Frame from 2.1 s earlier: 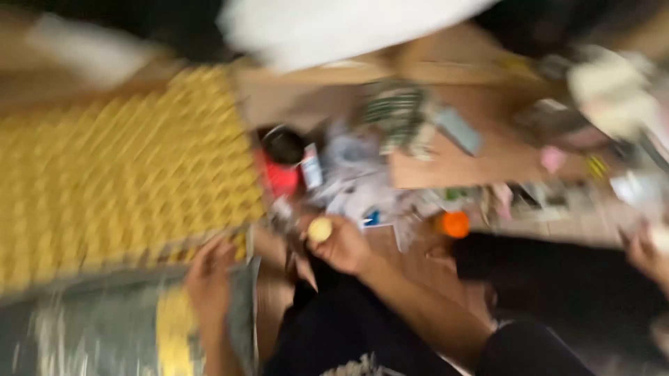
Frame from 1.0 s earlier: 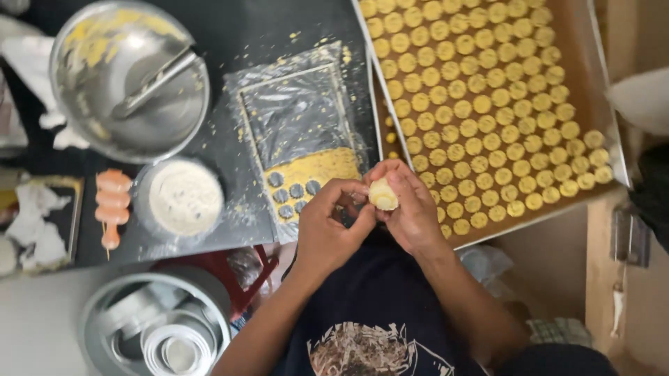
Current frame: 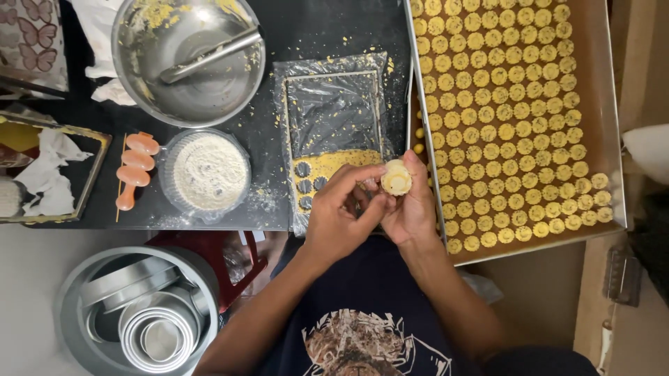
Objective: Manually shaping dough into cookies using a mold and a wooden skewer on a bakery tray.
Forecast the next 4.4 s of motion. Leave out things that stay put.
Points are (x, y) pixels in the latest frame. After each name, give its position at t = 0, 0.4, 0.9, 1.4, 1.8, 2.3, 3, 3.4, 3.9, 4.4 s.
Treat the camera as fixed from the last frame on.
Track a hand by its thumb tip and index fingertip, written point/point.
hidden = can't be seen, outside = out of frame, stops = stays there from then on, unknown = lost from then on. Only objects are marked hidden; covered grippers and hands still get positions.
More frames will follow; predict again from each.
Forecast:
cream fluted mold plunger: (397, 182) (399, 187) (397, 190) (390, 193) (386, 177) (386, 223) (377, 202) (372, 194) (368, 185) (347, 184)
cream fluted cutter ring: (395, 171) (397, 174) (395, 177) (388, 180) (392, 167) (411, 159) (398, 188) (392, 202) (390, 198) (399, 181)
left hand: (385, 198)/(383, 171) (387, 201)/(385, 177) (386, 202)/(383, 192) (376, 200)/(374, 191) (366, 183)/(366, 178) (341, 161)/(345, 156) (319, 171)/(328, 163) (358, 201)/(362, 183) (362, 199)/(363, 171) (324, 183)/(353, 169)
right hand: (414, 155)/(390, 170) (414, 155)/(386, 166) (410, 157)/(390, 169) (396, 160)/(393, 174) (393, 147)/(394, 162) (424, 139)/(409, 159) (376, 215)/(384, 193) (366, 207)/(375, 188) (373, 204)/(383, 171) (386, 191)/(401, 163)

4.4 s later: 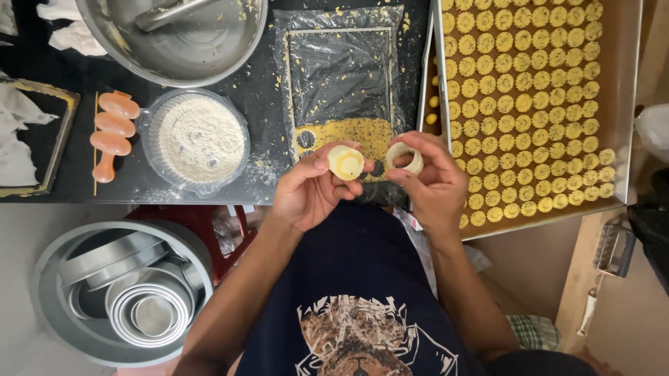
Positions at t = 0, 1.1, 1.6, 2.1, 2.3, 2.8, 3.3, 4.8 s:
cream fluted mold plunger: (346, 162) (371, 170) (370, 161) (368, 154) (375, 156) (353, 139) (356, 113) (368, 120)
cream fluted cutter ring: (403, 160) (392, 165) (397, 159) (392, 158) (409, 159) (466, 140) (453, 128) (437, 115)
left hand: (321, 159)/(354, 145) (381, 192)/(371, 147) (371, 182)/(367, 142) (360, 177)/(359, 136) (371, 180)/(367, 141) (355, 165)/(349, 119) (323, 133)/(358, 58) (378, 149)/(352, 67)
right hand: (389, 171)/(406, 140) (415, 157)/(390, 137) (410, 161)/(393, 126) (370, 181)/(388, 130) (390, 184)/(408, 131) (455, 159)/(471, 110) (436, 136)/(447, 94) (418, 146)/(462, 66)

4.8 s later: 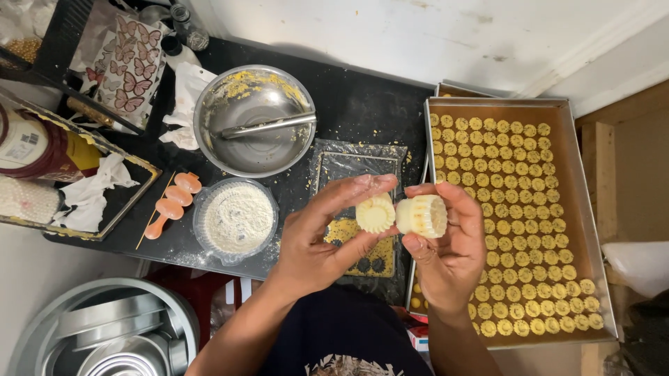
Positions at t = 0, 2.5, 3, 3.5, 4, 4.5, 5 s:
cream fluted mold plunger: (375, 213) outside outside outside (18, 295) (145, 270) (156, 254)
cream fluted cutter ring: (422, 216) hidden hidden (349, 165) (291, 210) (201, 258) (210, 241)
left hand: (380, 234)/(368, 181) outside outside outside (61, 304)/outside (163, 287)/(122, 259) (178, 282)/(131, 223)

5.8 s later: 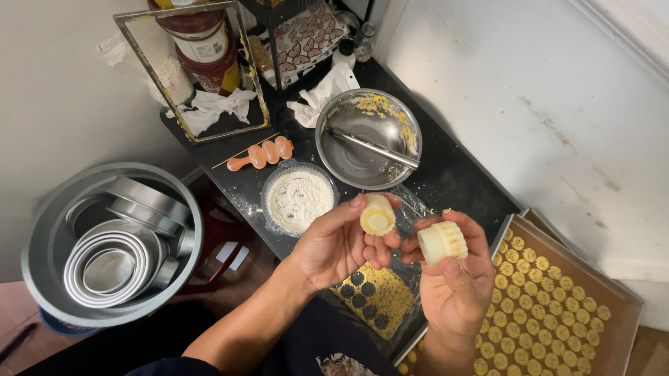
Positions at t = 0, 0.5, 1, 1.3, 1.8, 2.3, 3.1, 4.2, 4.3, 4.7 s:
cream fluted mold plunger: (377, 215) (332, 227) (336, 238) (339, 244) (343, 254) (354, 249) (374, 258) (403, 263) stops
cream fluted cutter ring: (442, 243) (436, 276) (430, 338) (414, 332) (386, 326) stops
long wooden skewer: (245, 151) (245, 151) (245, 151) (240, 142) (397, 242) (427, 258) (492, 364) outside outside outside
left hand: (357, 195)/(397, 203) (328, 230)/(340, 218) (241, 170)/(238, 164) (237, 170)/(237, 171) (355, 249)/(360, 247) (348, 235)/(366, 231) (373, 224)/(386, 250) (413, 232)/(412, 251) stops
right hand: (451, 261)/(449, 213) (438, 280)/(439, 264) (422, 334)/(436, 327) (400, 339)/(418, 321) (400, 267)/(407, 249) (422, 262)/(410, 254) (451, 292)/(448, 271) (444, 303)/(446, 296) stops

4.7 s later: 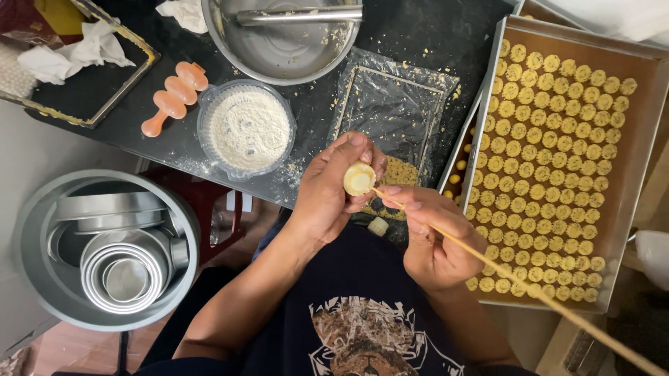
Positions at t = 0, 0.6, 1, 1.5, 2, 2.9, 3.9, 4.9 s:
cream fluted mold plunger: (359, 180) (363, 183) (367, 181) (371, 183) (373, 183) (377, 187) (379, 188) (385, 188)
long wooden skewer: (517, 280) (507, 280) (517, 285) (526, 282) (527, 284) (516, 282) (527, 293) (522, 291)
left hand: (357, 136)/(364, 160) (362, 141)/(371, 165) (358, 159)/(370, 160) (364, 159)/(375, 161) (367, 150)/(377, 163) (361, 144)/(380, 167) (369, 169)/(384, 170) (369, 154)/(393, 172)
right hand: (415, 210)/(412, 199) (414, 207)/(417, 199) (427, 208)/(426, 200) (433, 214)/(439, 204) (435, 217)/(439, 204) (434, 208)/(436, 199) (443, 219)/(441, 209) (448, 223)/(452, 210)

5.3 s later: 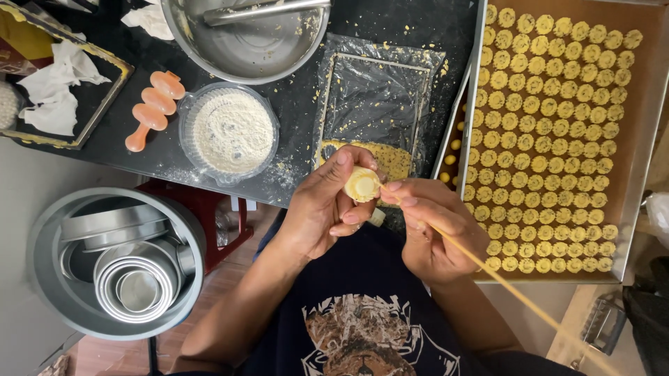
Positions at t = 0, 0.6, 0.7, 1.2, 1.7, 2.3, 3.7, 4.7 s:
long wooden skewer: (481, 265) (519, 274) (520, 276) (520, 264) (519, 272) (500, 269) (519, 271) (516, 279)
left hand: (340, 152)/(369, 169) (346, 166)/(364, 165) (348, 168)/(364, 168) (345, 156)/(370, 171) (341, 154)/(371, 174) (344, 167)/(368, 173) (339, 153)/(375, 178) (339, 152)/(376, 181)
right hand: (410, 205)/(411, 197) (422, 213)/(423, 200) (418, 208)/(418, 197) (432, 206)/(434, 193) (421, 211)/(422, 198) (420, 210)/(419, 199) (428, 213)/(428, 198) (419, 208)/(421, 199)

